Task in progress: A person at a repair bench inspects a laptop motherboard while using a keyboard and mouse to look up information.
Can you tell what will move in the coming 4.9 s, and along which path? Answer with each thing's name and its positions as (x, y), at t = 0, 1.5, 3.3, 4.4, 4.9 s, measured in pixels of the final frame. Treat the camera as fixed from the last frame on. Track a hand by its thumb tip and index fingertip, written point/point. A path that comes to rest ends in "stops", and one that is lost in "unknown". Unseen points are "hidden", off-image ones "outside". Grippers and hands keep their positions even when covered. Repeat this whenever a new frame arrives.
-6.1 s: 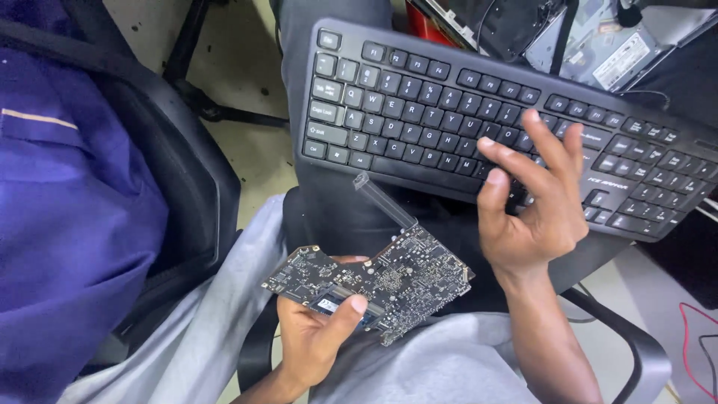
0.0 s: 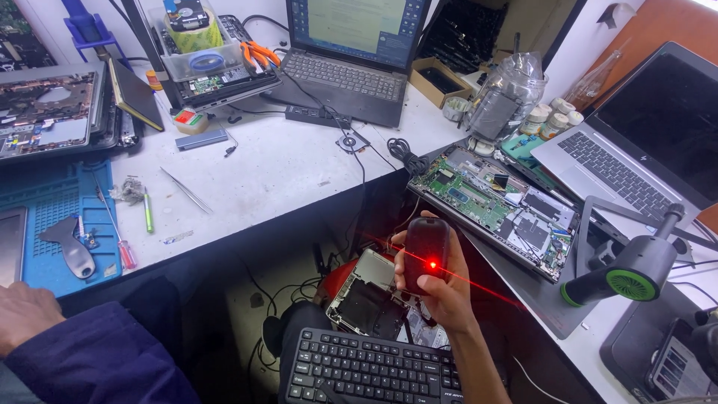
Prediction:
black wireless mouse: (426, 255) (294, 166) hidden outside outside
left hand: outside/(107, 396) (39, 322)/(24, 328) outside outside outside
right hand: (416, 277)/(422, 219) (280, 174)/(282, 153) outside outside outside

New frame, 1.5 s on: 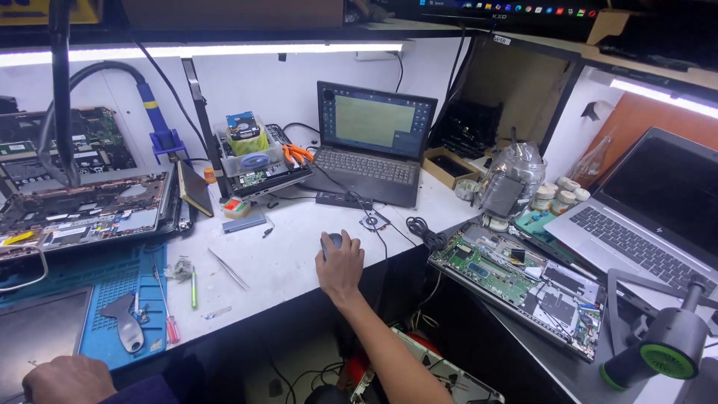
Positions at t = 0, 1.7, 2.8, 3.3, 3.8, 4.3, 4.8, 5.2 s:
black wireless mouse: (332, 245) hidden outside outside outside outside outside outside
left hand: (89, 398)/outside outside outside outside outside outside outside outside
right hand: (320, 252)/(322, 233) outside outside outside outside outside outside outside

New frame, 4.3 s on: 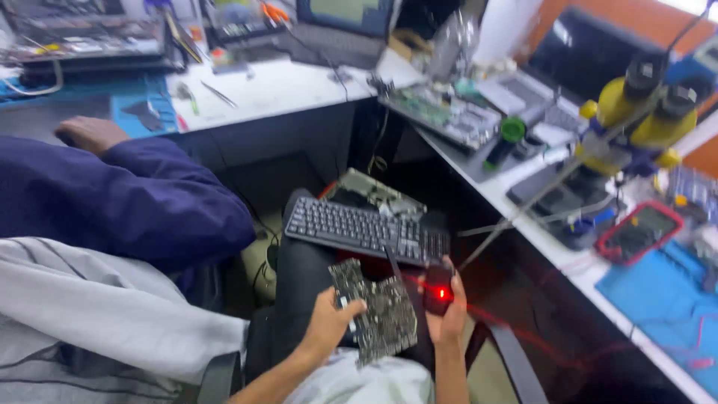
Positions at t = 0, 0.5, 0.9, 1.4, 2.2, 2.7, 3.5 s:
right hand: (451, 274)/(443, 258) (433, 283)/(422, 266) (421, 293)/(423, 267) (426, 295)/(434, 265) (447, 286)/(437, 259) (420, 287)/(432, 271) (422, 287)/(428, 271)

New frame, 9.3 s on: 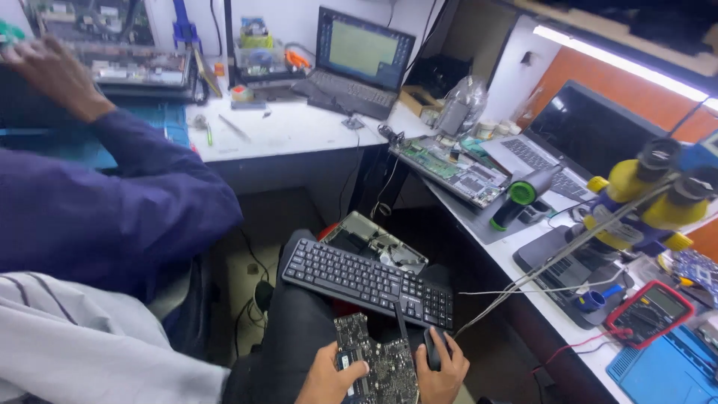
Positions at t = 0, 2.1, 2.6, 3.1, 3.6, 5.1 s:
black laptop motherboard: hidden (325, 307) (322, 307) (324, 311) (327, 316) (320, 322)
left hand: (364, 361)/(354, 363) (313, 306)/(315, 314) (305, 312)/(304, 312) (310, 308)/(309, 310) (315, 313)/(316, 313) (306, 318)/(305, 320)
right hand: (423, 347)/(432, 331) (370, 259)/(367, 263) (357, 287)/(349, 304) (357, 301)/(356, 309) (361, 308)/(361, 312) (360, 265)/(364, 257)

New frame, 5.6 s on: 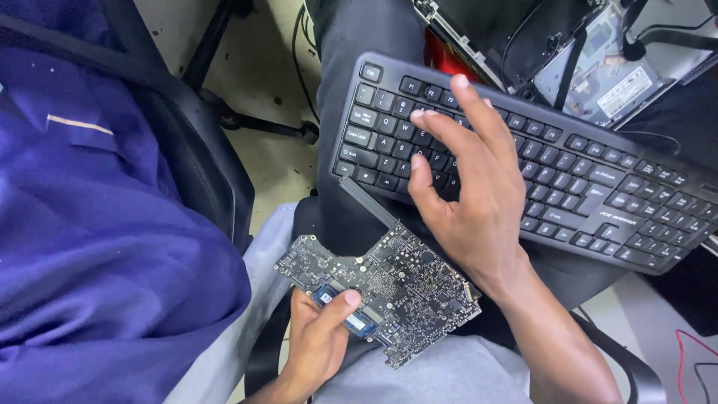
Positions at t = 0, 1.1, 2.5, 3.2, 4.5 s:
left hand: (357, 294)/(356, 277) (364, 294)/(365, 268) stops
right hand: (423, 151)/(427, 117) (520, 221)/(545, 205) (481, 259)/(483, 255) (481, 262)/(482, 259) (579, 219)/(601, 208)

